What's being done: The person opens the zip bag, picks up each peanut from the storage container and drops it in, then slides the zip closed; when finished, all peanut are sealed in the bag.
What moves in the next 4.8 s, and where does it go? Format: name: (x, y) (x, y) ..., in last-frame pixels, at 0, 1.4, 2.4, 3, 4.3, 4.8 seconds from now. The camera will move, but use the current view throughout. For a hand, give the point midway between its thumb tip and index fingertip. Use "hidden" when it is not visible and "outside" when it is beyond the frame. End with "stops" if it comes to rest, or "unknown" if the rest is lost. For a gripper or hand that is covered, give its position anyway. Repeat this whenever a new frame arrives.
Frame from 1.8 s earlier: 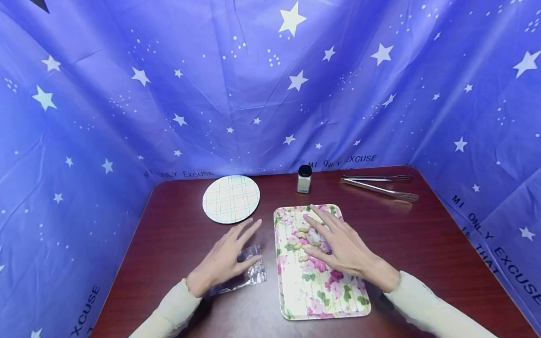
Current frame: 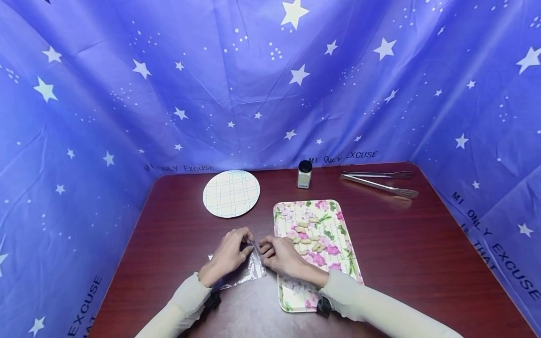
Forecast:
clear plastic zip bag: (243, 265) (244, 260) (249, 260) (242, 254) (247, 252) (249, 254)
left hand: (255, 246) (258, 248) (258, 248) (257, 251) (264, 250) (267, 252)
right hand: (266, 254) (261, 252) (258, 252) (261, 249) (267, 243) (266, 244)

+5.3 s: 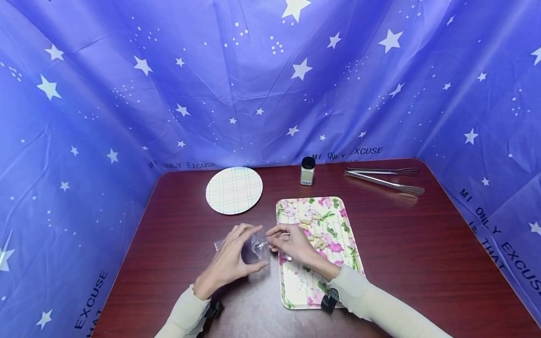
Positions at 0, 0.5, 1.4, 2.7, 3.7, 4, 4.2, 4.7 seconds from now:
peanut in shell: (316, 216) (316, 216) (316, 216) hidden (316, 216) (315, 217) (315, 216) (297, 223)
right hand: (271, 240) (264, 244) (267, 239) (296, 226) (319, 218) (319, 218) (319, 219) (302, 225)

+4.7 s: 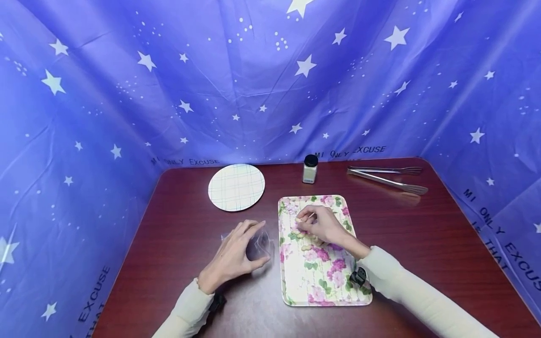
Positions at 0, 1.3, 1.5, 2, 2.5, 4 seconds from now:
peanut in shell: (299, 221) (272, 236) hidden hidden hidden hidden
peanut in shell: (320, 238) (320, 238) (320, 238) (320, 238) (320, 238) (297, 228)
right hand: (304, 223) (275, 239) (279, 235) (305, 227) (322, 227) (303, 230)

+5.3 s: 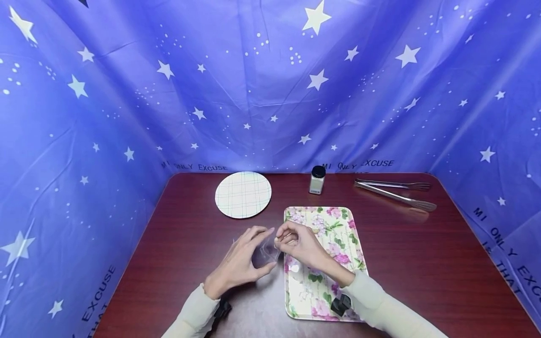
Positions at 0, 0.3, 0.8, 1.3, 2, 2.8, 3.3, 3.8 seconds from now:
peanut in shell: hidden hidden hidden hidden (312, 230) (313, 229) (304, 232) (286, 240)
right hand: (280, 243) (280, 243) (288, 236) (313, 227) (316, 231) (318, 231) (307, 236) (290, 243)

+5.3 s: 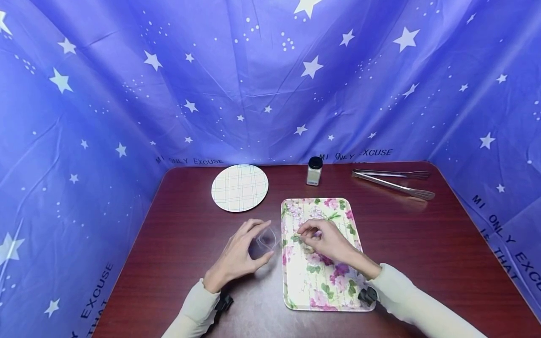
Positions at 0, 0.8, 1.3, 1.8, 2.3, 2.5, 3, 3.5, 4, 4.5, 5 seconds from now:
peanut in shell: (326, 248) (326, 248) (324, 246) (324, 245) (325, 245) (323, 241) (306, 236) (286, 235) (276, 234) hidden hidden
right hand: (304, 238) (330, 243) (332, 247) (335, 252) (333, 248) (327, 246) (310, 240) (288, 237) (279, 236) (292, 232) (317, 230)

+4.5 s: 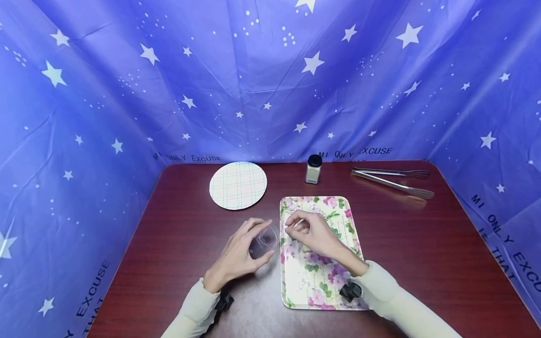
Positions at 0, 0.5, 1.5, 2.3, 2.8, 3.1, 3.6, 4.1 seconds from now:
peanut in shell: (309, 249) (309, 249) (309, 249) (311, 247) (302, 237) (290, 233) (276, 232) hidden
right hand: (291, 230) (316, 229) (321, 251) (318, 249) (306, 241) (293, 236) (280, 234) (284, 232)

